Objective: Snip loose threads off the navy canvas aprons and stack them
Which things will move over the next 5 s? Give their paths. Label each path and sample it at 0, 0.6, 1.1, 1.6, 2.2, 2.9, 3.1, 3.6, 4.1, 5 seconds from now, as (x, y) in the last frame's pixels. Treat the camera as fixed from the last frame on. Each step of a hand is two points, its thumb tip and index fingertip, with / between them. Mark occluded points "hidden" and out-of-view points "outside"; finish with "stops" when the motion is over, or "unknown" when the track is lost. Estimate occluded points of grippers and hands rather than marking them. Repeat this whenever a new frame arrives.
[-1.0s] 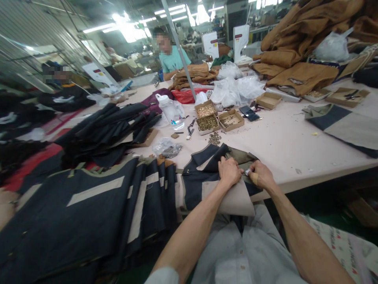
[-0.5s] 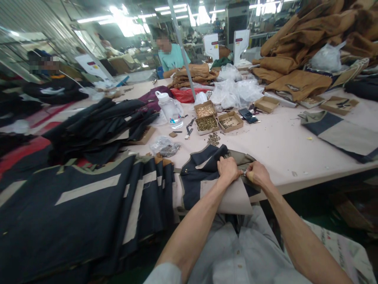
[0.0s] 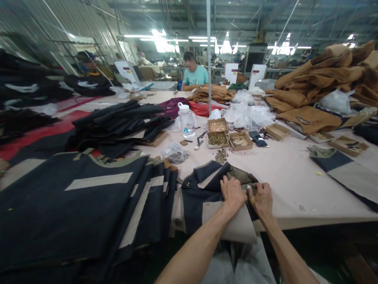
left hand: (245, 190)/(240, 186) (241, 202)/(247, 193) (240, 202)/(245, 195) (240, 203)/(245, 195) (240, 203)/(245, 195) (242, 201)/(248, 195) (242, 201)/(248, 195) (242, 202)/(248, 195) (240, 201)/(244, 194) (239, 203)/(242, 195)
right hand: (251, 187)/(254, 184) (257, 184)/(254, 180) (235, 154)/(234, 154) (235, 154)/(234, 152) (233, 156)/(233, 155) (255, 195)/(255, 196) (252, 194)/(252, 195) (253, 194)/(254, 196) (249, 195)/(252, 192) (248, 198)/(248, 199)

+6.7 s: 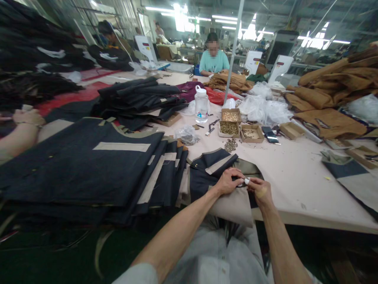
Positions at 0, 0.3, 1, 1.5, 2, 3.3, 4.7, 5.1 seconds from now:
left hand: (244, 181)/(246, 180) (243, 182)/(245, 180) (242, 174)/(243, 176) (249, 177)/(250, 179) (239, 168)/(240, 171) (242, 173)/(242, 177) (248, 178)/(245, 180) (249, 178)/(247, 180)
right hand: (246, 181)/(247, 179) (246, 179)/(246, 179) (244, 186)/(243, 182) (239, 193)/(237, 191) (244, 182)/(241, 174) (247, 180)/(248, 176) (254, 182)/(252, 181) (261, 185)/(261, 186)

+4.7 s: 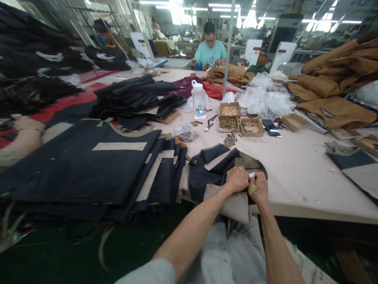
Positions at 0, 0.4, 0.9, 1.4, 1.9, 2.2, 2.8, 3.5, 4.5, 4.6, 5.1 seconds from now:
left hand: (246, 173)/(244, 175) (248, 173)/(246, 175) (249, 177)/(249, 177) (248, 177)/(247, 177) (246, 177)/(247, 178) (246, 178)/(247, 178) (245, 177)/(247, 177) (244, 178)/(246, 177) (242, 171)/(242, 168) (240, 170)/(240, 168) (237, 170)/(237, 167)
right hand: (253, 177)/(251, 176) (261, 179)/(260, 180) (254, 179)/(254, 178) (254, 181)/(252, 179) (254, 183)/(251, 181) (252, 182)/(249, 180) (250, 178)/(248, 178) (248, 178)/(250, 180) (245, 174)/(244, 173) (245, 173)/(244, 172) (243, 176)/(241, 174)

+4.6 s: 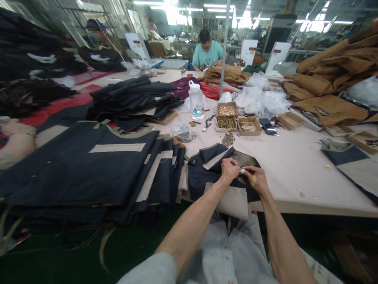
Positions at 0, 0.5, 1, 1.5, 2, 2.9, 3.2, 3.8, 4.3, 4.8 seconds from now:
left hand: (239, 169)/(238, 167) (235, 169)/(236, 166) (236, 169)/(238, 167) (237, 170)/(238, 168) (239, 175)/(241, 174) (234, 182)/(237, 179) stops
right hand: (243, 172)/(243, 170) (242, 174)/(240, 173) (244, 176)/(242, 173) (244, 176)/(242, 173) (253, 175)/(251, 171) (238, 143)/(235, 142) (235, 141)/(234, 141) (236, 142)/(236, 143) (237, 140)/(238, 142) (243, 177)/(243, 177)

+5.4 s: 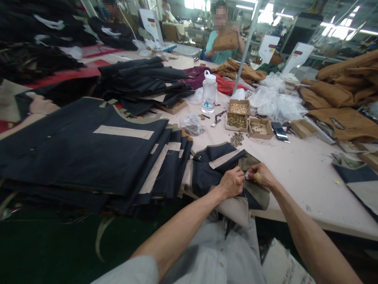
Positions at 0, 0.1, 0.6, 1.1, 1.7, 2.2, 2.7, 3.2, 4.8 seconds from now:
left hand: (242, 182)/(243, 184) (242, 181)/(243, 183) (241, 181)/(243, 183) (242, 181)/(242, 183) (242, 181)/(243, 183) (242, 180)/(244, 182) (240, 177)/(245, 178) (240, 177)/(245, 178) (245, 174)/(250, 163)
right hand: (250, 176)/(250, 177) (250, 176)/(250, 176) (249, 178)/(249, 178) (251, 178)/(249, 178) (251, 178)/(249, 178) (251, 176)/(249, 176) (250, 176)/(249, 175) (250, 174)/(249, 171) (263, 181)/(273, 175)

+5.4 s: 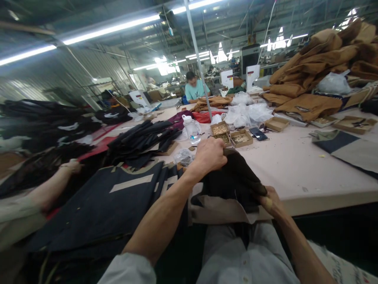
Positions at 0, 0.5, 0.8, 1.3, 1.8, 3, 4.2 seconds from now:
navy canvas apron with beige panels and olive lining: (227, 186) (228, 168) (239, 183) (241, 188) (235, 188) (235, 184) (230, 196)
left hand: (220, 156)/(220, 153) (229, 190)/(226, 182) (235, 190)/(222, 172) (223, 174)/(224, 171) (228, 198)/(233, 199) (241, 174)/(251, 180) (239, 194)/(237, 191)
right hand: (254, 194)/(257, 199) (255, 153)/(250, 145) (244, 162)/(237, 155) (254, 171)/(246, 160) (263, 167)/(256, 160) (247, 184)/(248, 182) (253, 186)/(253, 184)

